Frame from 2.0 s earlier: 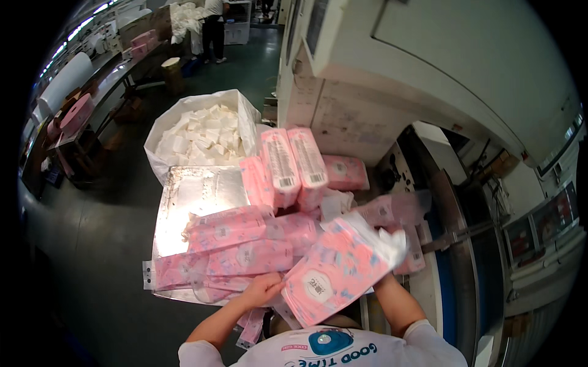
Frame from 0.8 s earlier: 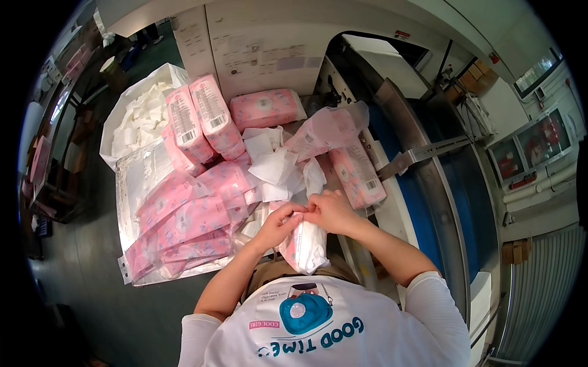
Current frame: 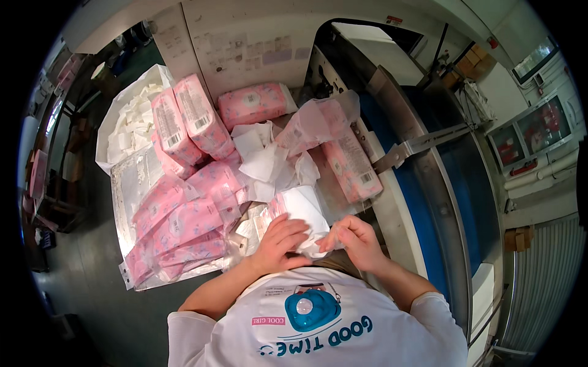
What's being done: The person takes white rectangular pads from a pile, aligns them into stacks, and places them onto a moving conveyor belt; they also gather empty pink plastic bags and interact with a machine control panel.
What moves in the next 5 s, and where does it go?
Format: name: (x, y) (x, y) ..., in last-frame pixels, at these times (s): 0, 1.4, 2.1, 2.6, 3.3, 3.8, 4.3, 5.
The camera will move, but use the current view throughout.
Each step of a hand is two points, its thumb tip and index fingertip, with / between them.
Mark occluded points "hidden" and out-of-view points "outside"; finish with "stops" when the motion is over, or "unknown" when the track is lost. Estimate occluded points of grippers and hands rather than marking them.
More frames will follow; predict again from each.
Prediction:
pink printed plastic bag: (292, 220) (290, 208) (306, 204) (207, 250) (168, 203) (161, 196) stops
long stack of white pads: (301, 216) (310, 203) (311, 202) (310, 201) (304, 204) (305, 208) (303, 207) (289, 229)
loose white sheet: hidden hidden hidden (277, 236) (261, 232) (244, 146) (252, 127) (252, 127)
left hand: (306, 252)/(306, 235) (332, 222)/(336, 214) (262, 226)/(263, 223) (156, 268)/(159, 268) (200, 204)/(200, 201) (270, 233)/(271, 231) (270, 212)/(267, 213) (265, 248)/(245, 223)
right hand: (336, 231)/(336, 240) (452, 208)/(447, 195) (273, 229)/(267, 229) (287, 236)/(288, 235) (272, 232)/(270, 235) (256, 155)/(247, 151) (327, 194)/(340, 177) (315, 240)/(325, 218)

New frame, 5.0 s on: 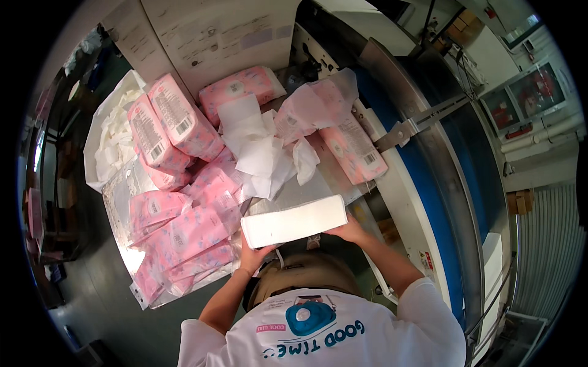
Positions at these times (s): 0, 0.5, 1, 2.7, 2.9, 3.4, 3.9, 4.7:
long stack of white pads: (294, 221) (320, 209) (306, 206) (307, 206) (311, 196) stops
left hand: (272, 245)/(247, 222) (292, 232)/(284, 221) (293, 239)/(268, 221) (287, 229)/(262, 216) (294, 220)/(268, 212) (300, 214)/(273, 207) stops
right hand: (323, 229)/(329, 203) (348, 224)/(350, 205) (339, 212)/(338, 186) (340, 199)/(339, 181) (342, 186)/(345, 165) (312, 212)/(305, 190) (314, 213)/(306, 191) (307, 217)/(302, 201)

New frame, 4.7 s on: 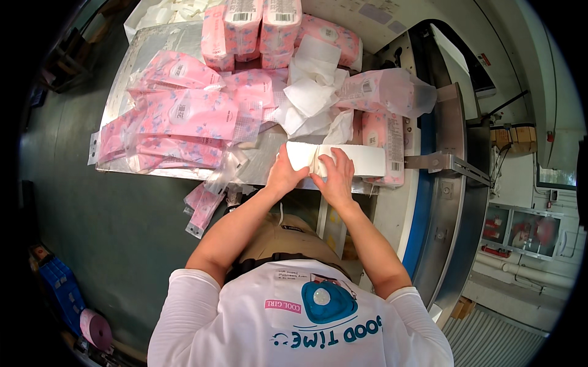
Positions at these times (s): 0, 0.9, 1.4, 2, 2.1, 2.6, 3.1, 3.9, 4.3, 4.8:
long stack of white pads: (336, 161) (331, 158) (323, 157) (322, 157) (330, 158) (319, 161) (305, 175) (470, 234) (428, 273) (421, 302)
loose white sheet: (319, 163) (316, 155) (326, 111) (311, 69) (311, 69) (311, 69) (311, 69) hidden hidden hidden
left hand: (306, 169)/(288, 145) (283, 159)/(268, 137) (284, 157)/(266, 133) (295, 164)/(272, 138) (300, 165)/(278, 141) (290, 183)/(278, 144) (279, 188)/(264, 150) (466, 231)/(473, 205) (445, 275)/(433, 268) (428, 309)/(417, 296)
right hand: (315, 176)/(323, 158) (320, 170)/(322, 167) (355, 103)/(356, 100) (355, 163)/(368, 148) (364, 167)/(381, 154) (357, 169)/(376, 158) (330, 200)/(337, 186) (479, 273)/(486, 269) (445, 287)/(443, 284) (438, 296)/(446, 296)

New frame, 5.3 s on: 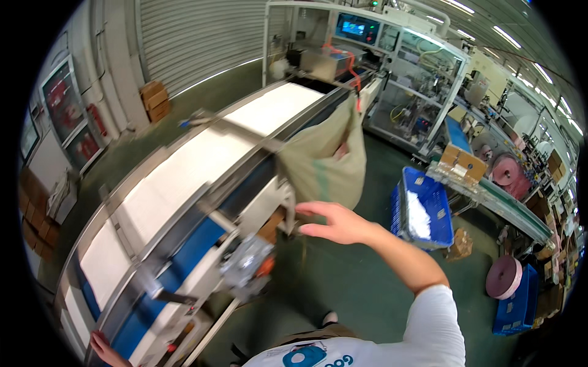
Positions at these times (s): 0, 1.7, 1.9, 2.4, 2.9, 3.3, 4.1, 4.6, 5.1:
right hand: (300, 233)/(295, 211) (350, 47)/(347, 40) (355, 49)/(353, 42) (371, 99)/(365, 100) (368, 133)/(365, 135) (380, 134)/(381, 136) (379, 139)/(378, 141) (379, 142)/(379, 144) (386, 148)/(385, 150)

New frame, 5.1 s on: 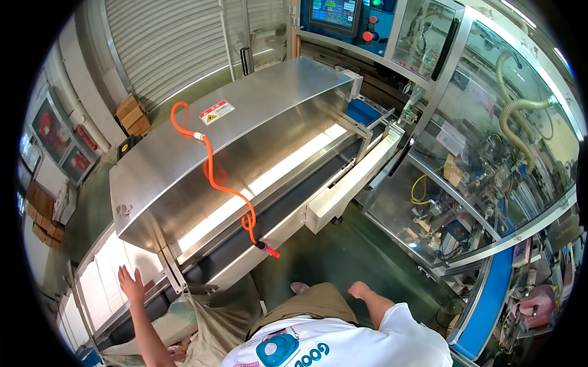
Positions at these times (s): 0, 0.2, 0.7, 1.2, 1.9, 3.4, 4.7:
left hand: (135, 270)/(124, 265) (140, 280)/(125, 275) (141, 281)/(129, 273) unknown
right hand: (350, 290)/(349, 290) (351, 291)/(351, 292) (325, 283)/(327, 282) (337, 289)/(338, 290) (336, 291)/(338, 292) (336, 290)/(337, 291) (318, 281)/(319, 280)

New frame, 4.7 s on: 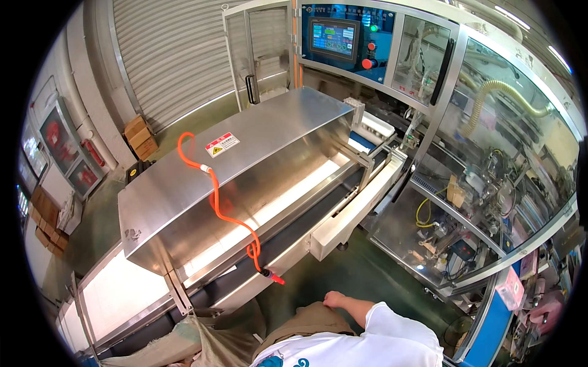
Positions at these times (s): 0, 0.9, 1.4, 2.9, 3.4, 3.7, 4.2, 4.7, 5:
left hand: (250, 356)/(250, 356) (255, 356)/(253, 354) (255, 356)/(253, 355) (259, 366)/outside outside outside outside outside outside
right hand: (325, 304)/(326, 303) (332, 305)/(335, 305) (326, 303)/(329, 302) (326, 300)/(329, 300) (307, 302)/(311, 300) (315, 312)/(316, 310) (329, 327)/(333, 324) (279, 359)/(283, 355) outside

